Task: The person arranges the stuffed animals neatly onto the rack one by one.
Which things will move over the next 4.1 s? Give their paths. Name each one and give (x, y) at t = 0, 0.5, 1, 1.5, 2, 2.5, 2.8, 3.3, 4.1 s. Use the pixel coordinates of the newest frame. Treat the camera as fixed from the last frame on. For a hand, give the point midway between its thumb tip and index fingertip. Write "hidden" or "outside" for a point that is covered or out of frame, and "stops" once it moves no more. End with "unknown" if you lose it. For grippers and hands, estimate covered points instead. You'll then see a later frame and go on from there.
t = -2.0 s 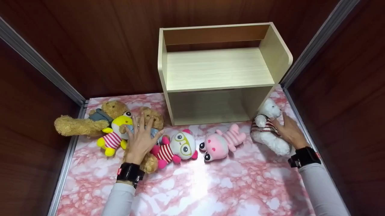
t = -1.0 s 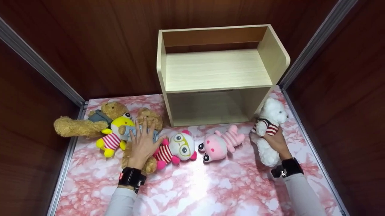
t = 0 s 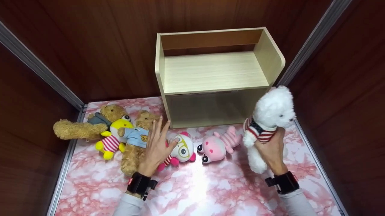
white teddy bear in striped sweater: (265, 130) (239, 134) (220, 136) (212, 135) (204, 131) (205, 134) (210, 133) (230, 119) (226, 101)
left hand: (177, 128) (196, 127) (212, 126) (208, 127) (198, 121) (202, 124) (201, 122) (191, 130) (188, 136)
right hand: (265, 127) (239, 128) (225, 135) (220, 135) (222, 130) (214, 132) (218, 133) (236, 118) (236, 96)

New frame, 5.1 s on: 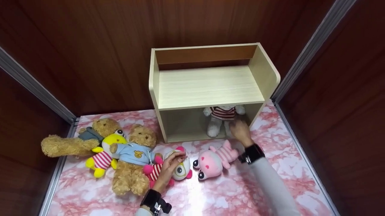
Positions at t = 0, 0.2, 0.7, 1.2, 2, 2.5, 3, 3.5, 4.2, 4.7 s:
brown teddy bear in light blue hoodie: (135, 157) (135, 157) (135, 157) (135, 157) (138, 158) (137, 161) (139, 151) (140, 141) (190, 152) (197, 149)
left hand: (186, 154) (187, 155) (184, 151) (166, 139) (141, 142) (135, 142) (137, 138) (149, 139) (179, 139) (186, 140)

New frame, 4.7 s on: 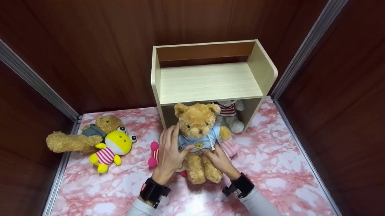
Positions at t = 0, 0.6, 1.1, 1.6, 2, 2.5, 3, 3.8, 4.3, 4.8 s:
brown teddy bear in light blue hoodie: (198, 142) (198, 145) (195, 140) (197, 131) (200, 125) (198, 118) (199, 115) (202, 114) stops
left hand: (187, 134) (189, 144) (191, 138) (190, 129) (183, 133) (187, 146) (187, 146) (187, 146) (186, 144) (182, 139)
right hand: (206, 142) (206, 147) (208, 140) (204, 131) (208, 127) (207, 117) (209, 111) (213, 111) (223, 111) (232, 118)

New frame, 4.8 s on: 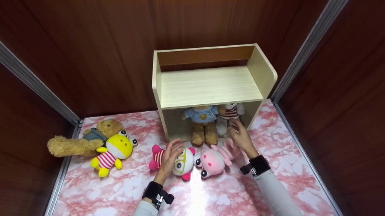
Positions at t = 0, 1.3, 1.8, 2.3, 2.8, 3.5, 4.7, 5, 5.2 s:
tan teddy bear in teal sweater: (92, 139) (92, 139) (92, 139) (89, 138) (90, 140) (82, 148) (88, 133) (108, 131) (124, 132)
left hand: (183, 143) (123, 127) (109, 127) (100, 131) (93, 141) (88, 149) (95, 141) (115, 141) (131, 141)
right hand: (232, 121) (245, 130) (246, 131) (247, 133) (248, 135) (248, 136) (247, 136) (239, 135) (233, 134)

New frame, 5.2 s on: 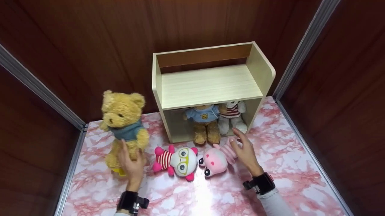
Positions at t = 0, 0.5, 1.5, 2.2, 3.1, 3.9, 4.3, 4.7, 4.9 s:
tan teddy bear in teal sweater: (126, 133) (163, 137) (200, 143) (201, 151) (193, 145) (194, 143) (191, 140) (191, 130) (190, 127)
left hand: (134, 142) (169, 148) (197, 154) (196, 149) (190, 145) (185, 142) (180, 141) (172, 146) (173, 148)
right hand: (235, 132) (216, 133) (216, 133) (217, 134) (207, 137) (203, 138) (201, 135) (200, 128) (199, 124)

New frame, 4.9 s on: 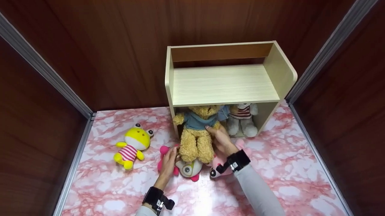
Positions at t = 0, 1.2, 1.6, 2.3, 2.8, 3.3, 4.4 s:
tan teddy bear in teal sweater: (199, 126) (192, 119) stops
pink plush frog: (221, 163) (221, 163) (221, 163) (221, 163) (221, 163) (221, 163) (238, 168)
left hand: (179, 146) (189, 148) (204, 139) (205, 127) (206, 124) (200, 133) (195, 152)
right hand: (209, 123) (206, 112) (213, 114) (210, 129) (209, 129) (222, 128) (245, 148)

